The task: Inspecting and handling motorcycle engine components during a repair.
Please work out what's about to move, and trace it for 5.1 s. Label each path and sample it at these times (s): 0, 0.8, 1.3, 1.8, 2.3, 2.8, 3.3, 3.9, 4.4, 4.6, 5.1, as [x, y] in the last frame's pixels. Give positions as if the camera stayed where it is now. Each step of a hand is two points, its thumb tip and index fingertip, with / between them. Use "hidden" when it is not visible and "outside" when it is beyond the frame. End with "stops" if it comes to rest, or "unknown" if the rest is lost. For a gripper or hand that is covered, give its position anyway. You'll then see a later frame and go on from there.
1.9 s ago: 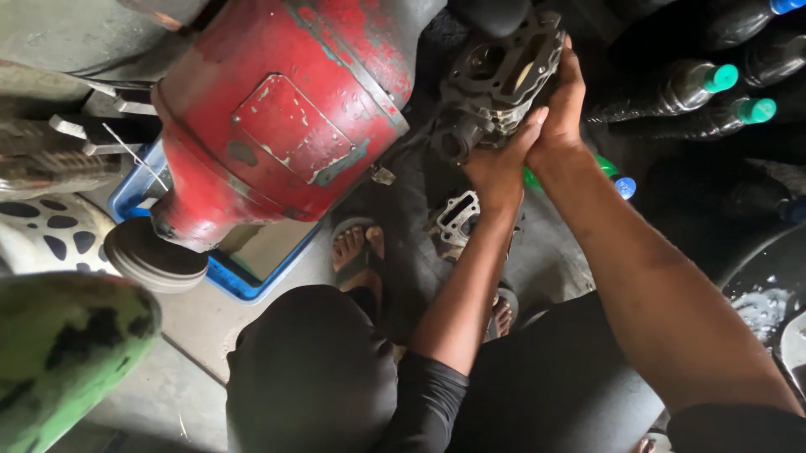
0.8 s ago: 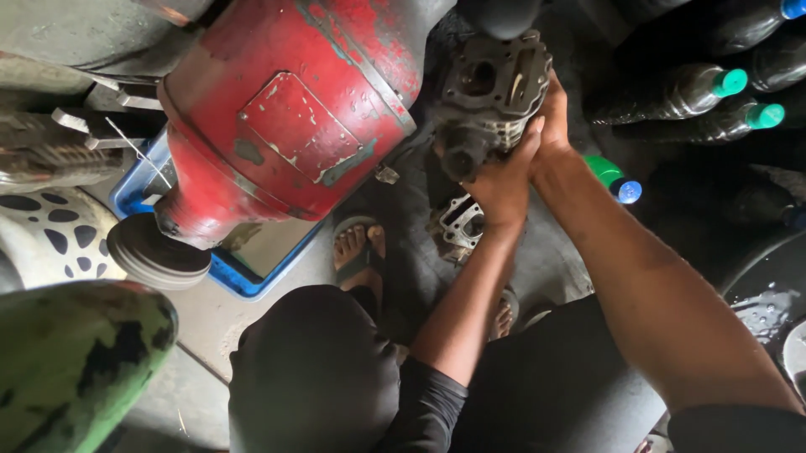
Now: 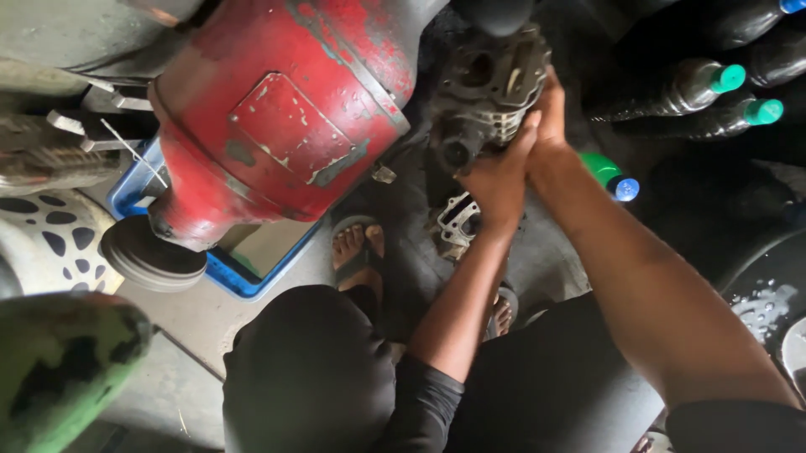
silver cylinder head with intake pipe: [491, 91] [495, 74] [486, 66] [505, 60] [513, 53] [500, 57] [488, 69] [508, 71] [532, 56] stops
left hand: [539, 114]/[490, 94] [532, 107]/[505, 90] [523, 94]/[495, 77] [520, 96]/[505, 75] [528, 93]/[515, 70] [527, 89]/[503, 64] [522, 103]/[497, 82] [536, 120]/[513, 94] [548, 109]/[527, 82] [551, 104]/[529, 78] [552, 113]/[539, 94]
right hand: [545, 57]/[501, 64] [547, 55]/[501, 57] [545, 39]/[493, 34] [577, 21]/[517, 3] [585, 16]/[534, 0] [576, 24]/[524, 6] [549, 36]/[503, 29] [574, 54]/[525, 44] [599, 50]/[547, 27] [607, 45]/[555, 20] [601, 48]/[554, 28]

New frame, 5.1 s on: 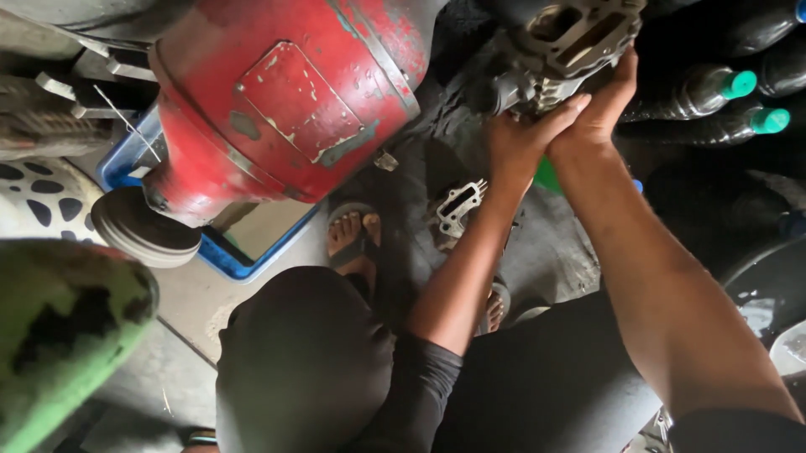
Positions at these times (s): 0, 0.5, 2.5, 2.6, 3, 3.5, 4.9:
silver cylinder head with intake pipe: [567, 44] [527, 72] [782, 233] [769, 241] [751, 181] [684, 179] outside
left hand: [578, 104]/[566, 83] [569, 111]/[535, 86] unknown
right hand: [634, 41]/[587, 16] [584, 45]/[549, 47] [718, 182]/[672, 176] [729, 188]/[684, 191] [739, 205]/[704, 237] [737, 171]/[695, 183] outside

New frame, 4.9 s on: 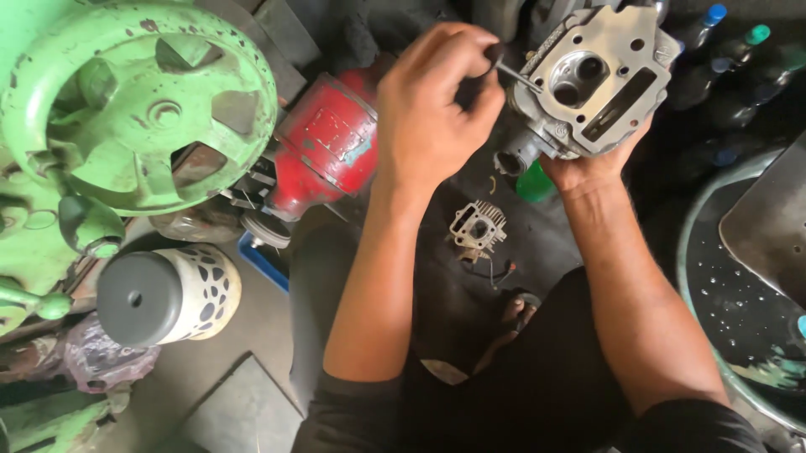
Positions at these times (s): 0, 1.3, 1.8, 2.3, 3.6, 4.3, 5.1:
silver cylinder head with intake pipe: [592, 83] [560, 94] [605, 124] hidden hidden [517, 281] [517, 281]
tan finned cylinder head: [477, 229] [477, 229] [477, 229] [477, 229] [467, 246] [467, 232] [463, 238]
thin metal engine valve: [511, 72] [547, 79] hidden hidden hidden hidden hidden
left hand: [485, 72]/[472, 64] [537, 88]/[565, 70] unknown
right hand: [651, 74]/[596, 45] [609, 86]/[567, 66] [652, 104]/[595, 83] [669, 169]/[640, 161] [458, 211]/[472, 220] [476, 211]/[485, 211] [470, 220]/[481, 212]

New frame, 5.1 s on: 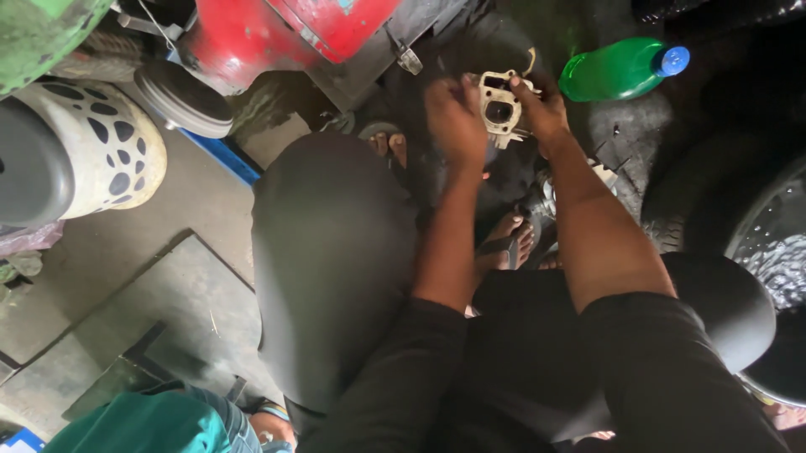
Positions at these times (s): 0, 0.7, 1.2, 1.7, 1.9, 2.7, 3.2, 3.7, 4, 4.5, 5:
tan finned cylinder head: [501, 107] [491, 112] [506, 95] [504, 93] [503, 92] [495, 96] [495, 99] [503, 86] [503, 78] [510, 87] [532, 45]
left hand: [480, 81]/[468, 82] [455, 95]/[454, 101] [471, 106]/[459, 101] [468, 106]/[453, 101] [467, 106]/[451, 102] [463, 108]/[450, 97] [464, 111]/[458, 101] [445, 131]/[456, 128] [458, 132]/[456, 129] [483, 115]/[472, 112] [479, 78]/[509, 72]
right hand: [514, 81]/[527, 72] [515, 96]/[521, 97] [495, 120]/[510, 102] [483, 126]/[500, 102] [482, 126]/[500, 103] [486, 118]/[508, 99] [522, 71]/[533, 68] [451, 132]/[461, 132] [497, 91]/[509, 80] [553, 68]/[558, 80] outside

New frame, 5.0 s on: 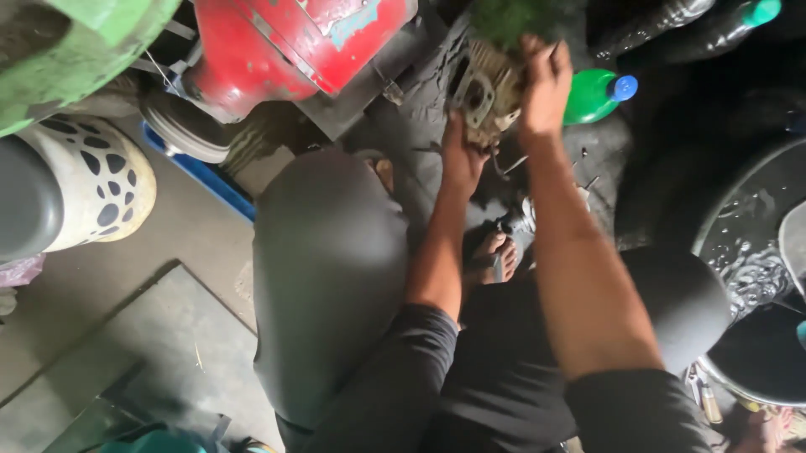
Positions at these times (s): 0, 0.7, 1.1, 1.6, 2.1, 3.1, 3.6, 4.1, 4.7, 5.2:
tan finned cylinder head: [489, 91] outside outside outside outside [486, 6] [486, 7] outside outside outside
left hand: [450, 113]/[477, 108] [549, 101]/[514, 15] [544, 24]/outside outside outside outside outside outside outside [526, 7]/[452, 0]
right hand: [542, 43]/[527, 40] outside outside outside outside [535, 20]/[495, 16] [539, 11]/[492, 11] [547, 7]/[497, 5] outside outside

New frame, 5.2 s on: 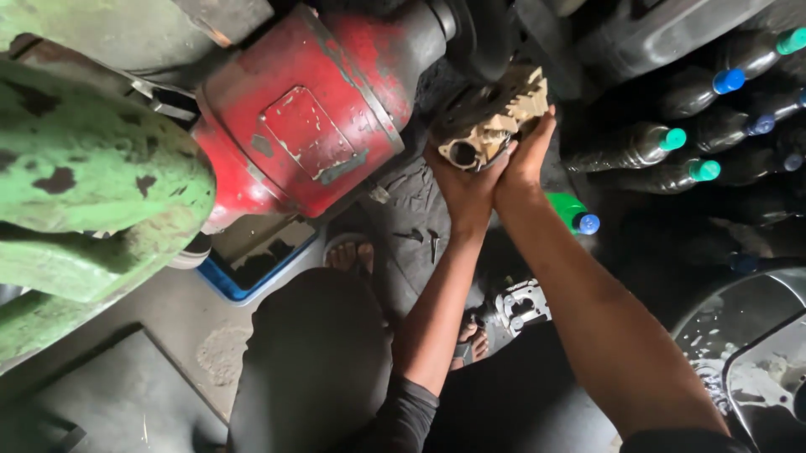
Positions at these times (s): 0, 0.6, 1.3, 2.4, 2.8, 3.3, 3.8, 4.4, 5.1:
tan finned cylinder head: [492, 118] [501, 121] [518, 97] [533, 80] [533, 81] [536, 82] [536, 81] [532, 80] [508, 90]
left hand: [512, 148]/[449, 122] [520, 159]/[454, 133] [524, 133]/[490, 97] [524, 116]/[496, 82] [527, 111]/[514, 86] [530, 112]/[510, 83] [530, 116]/[519, 90] [536, 110]/[520, 88] [517, 122]/[494, 99]
right hand: [552, 107]/[511, 88] [562, 112]/[523, 93] [582, 103]/[545, 75] [597, 100]/[563, 62] [598, 98]/[566, 64] [596, 98]/[564, 65] [599, 94]/[568, 60] [603, 90]/[566, 60] [575, 81]/[542, 59]

